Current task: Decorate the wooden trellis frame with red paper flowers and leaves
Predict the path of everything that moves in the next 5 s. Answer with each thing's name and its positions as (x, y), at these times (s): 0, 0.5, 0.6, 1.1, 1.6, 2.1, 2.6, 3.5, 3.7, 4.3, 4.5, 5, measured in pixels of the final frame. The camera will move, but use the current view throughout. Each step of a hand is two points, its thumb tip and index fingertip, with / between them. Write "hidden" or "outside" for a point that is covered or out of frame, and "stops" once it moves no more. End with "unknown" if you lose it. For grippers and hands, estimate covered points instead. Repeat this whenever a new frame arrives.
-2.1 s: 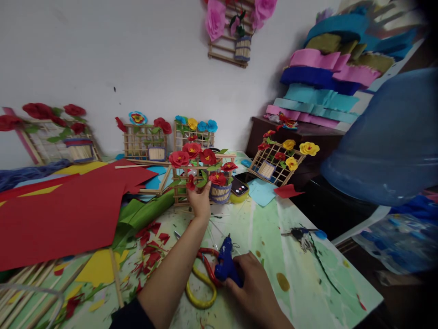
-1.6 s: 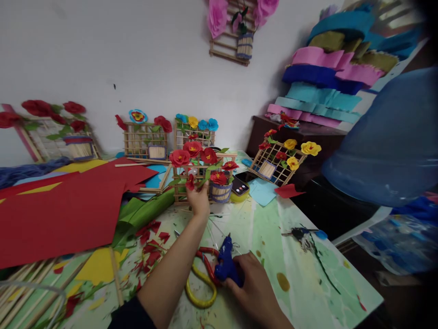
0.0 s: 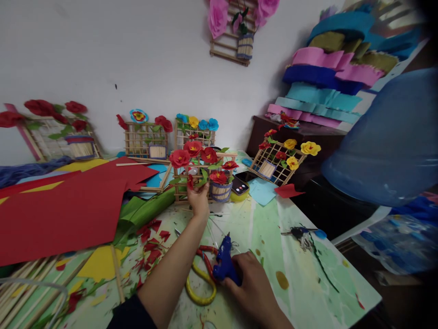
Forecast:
blue hot glue gun: (225, 262) (225, 262) (226, 262) (229, 259) (226, 254) (210, 248) (208, 250) (202, 274) (200, 286) stops
left hand: (208, 182)/(197, 178) (210, 188)/(203, 185) (212, 192)/(206, 189) (215, 214)/(215, 211) (179, 262)/(184, 258) (165, 275)/(170, 273) (170, 276)/(182, 271) (165, 270)/(175, 262) (166, 267)/(172, 258) (170, 270)/(175, 260) (171, 270)/(177, 263) (172, 270)/(179, 265)
right hand: (229, 280)/(230, 268) (228, 280)/(230, 268) (228, 278)/(230, 268) (231, 274)/(234, 266) (234, 271)/(234, 257) (213, 264)/(215, 252) (212, 269)/(215, 257) (205, 301)/(212, 277) (205, 317)/(211, 289) unknown

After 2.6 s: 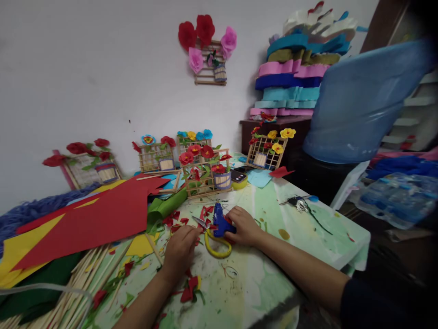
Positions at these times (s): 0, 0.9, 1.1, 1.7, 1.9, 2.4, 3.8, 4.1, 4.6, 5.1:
blue hot glue gun: (221, 222) (219, 237) (219, 243) stops
left hand: (195, 234)/(203, 230) (191, 230)/(197, 226) (191, 229)/(194, 224) (194, 231)/(197, 226) (195, 231)/(198, 227) (196, 231)/(200, 227) (210, 184)/(209, 174) (209, 185)/(207, 174) stops
right hand: (226, 233)/(227, 224) (223, 248)/(226, 236) (224, 254)/(227, 242) unknown

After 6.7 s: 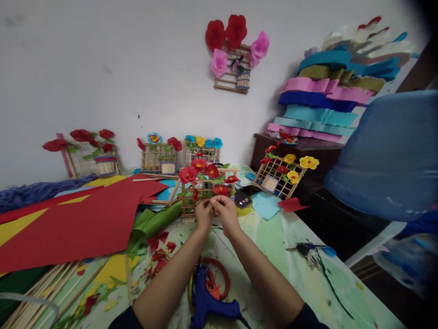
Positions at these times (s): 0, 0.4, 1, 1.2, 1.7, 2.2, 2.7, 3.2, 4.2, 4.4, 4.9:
green paper leaf: (211, 196) (212, 197) (211, 195) (211, 194) (212, 195) (211, 193) (213, 191) (212, 195) (193, 218) (195, 216) (187, 214)
left hand: (213, 200)/(213, 200) (215, 204)/(213, 202) (213, 204)/(213, 201) (214, 203)/(214, 200) (213, 202)/(212, 200) (212, 201)/(211, 199) (209, 200)/(204, 195) (200, 197)/(196, 191) (206, 228)/(204, 224) (204, 219)/(200, 229) (194, 208)/(204, 209)
right hand: (212, 200)/(211, 202) (216, 194)/(215, 196) (212, 196)/(213, 199) (212, 196)/(213, 198) (212, 196)/(214, 199) (211, 196)/(213, 199) (218, 191)/(223, 198) (219, 198)/(224, 202) (199, 222)/(196, 228) (199, 220)/(192, 223) (205, 211)/(200, 213)

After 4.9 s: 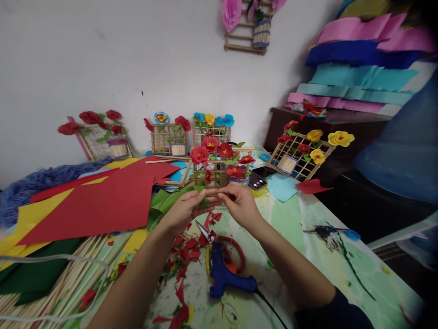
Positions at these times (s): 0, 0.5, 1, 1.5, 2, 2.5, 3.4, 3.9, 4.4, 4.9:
green paper leaf: (202, 196) (201, 197) (201, 198) (201, 198) (202, 199) (203, 200) (204, 201) (203, 200) (204, 202) (208, 204)
right hand: (220, 193)/(215, 195) (221, 195)/(218, 196) (223, 194)/(220, 200) (235, 184)/(234, 190) (225, 190)/(222, 192) (224, 192)/(221, 196) (227, 189)/(224, 195) (227, 186)/(228, 196) (226, 195)/(224, 199) (227, 188)/(224, 191)

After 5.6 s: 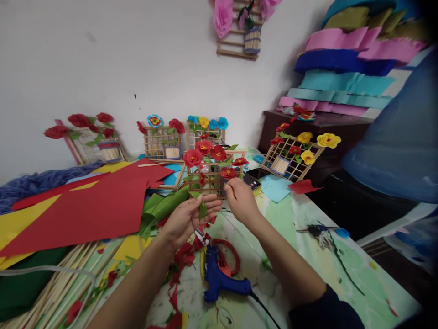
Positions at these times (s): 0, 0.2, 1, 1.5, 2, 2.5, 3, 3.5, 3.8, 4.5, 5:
blue hot glue gun: (216, 278) (216, 278) (216, 278) (216, 278) (216, 279) (217, 266) (199, 283) (219, 275) (215, 278) stops
green paper leaf: (202, 207) (201, 206) (207, 211) (176, 248) (179, 257) (177, 256) (179, 257) stops
left hand: (204, 196)/(216, 196) (204, 194)/(212, 194) (210, 200)/(203, 208) (178, 236)/(175, 241) (178, 251)/(176, 252) (180, 256)/(178, 250) (184, 255)/(181, 253) (189, 258)/(184, 255) stops
right hand: (226, 187)/(225, 194) (211, 199)/(210, 204) (211, 205)/(213, 213) (229, 217)/(234, 228) (225, 289)/(230, 271) (225, 286)/(223, 261) (200, 310)/(203, 292) (222, 312)/(212, 294) (220, 316)/(216, 300) (218, 317)/(215, 303) (217, 313)/(217, 300)

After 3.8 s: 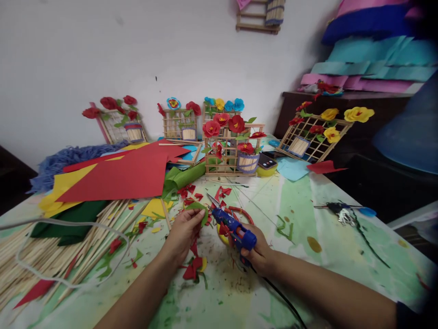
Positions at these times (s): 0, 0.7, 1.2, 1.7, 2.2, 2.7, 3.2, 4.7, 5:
blue hot glue gun: (234, 229) (233, 231) (232, 230) (233, 231) (233, 232) (235, 230) (235, 231) (234, 229) (239, 218)
green paper leaf: (201, 211) (202, 211) (201, 211) (202, 212) (202, 213) (198, 219) (192, 209) (191, 205) (189, 204)
left hand: (210, 211)/(207, 212) (210, 212)/(206, 212) (208, 209)/(206, 211) (209, 211)/(208, 211) (208, 212)/(207, 211) (192, 210)/(195, 208) (196, 209)/(194, 208) (202, 207)/(197, 211) (199, 206)/(195, 208)
right hand: (241, 251)/(235, 247) (238, 252)/(234, 250) (238, 251)/(235, 248) (238, 255)/(235, 249) (238, 253)/(235, 249) (239, 253)/(237, 247) (239, 253)/(237, 248) (239, 252)/(237, 245) (239, 237)/(236, 229)

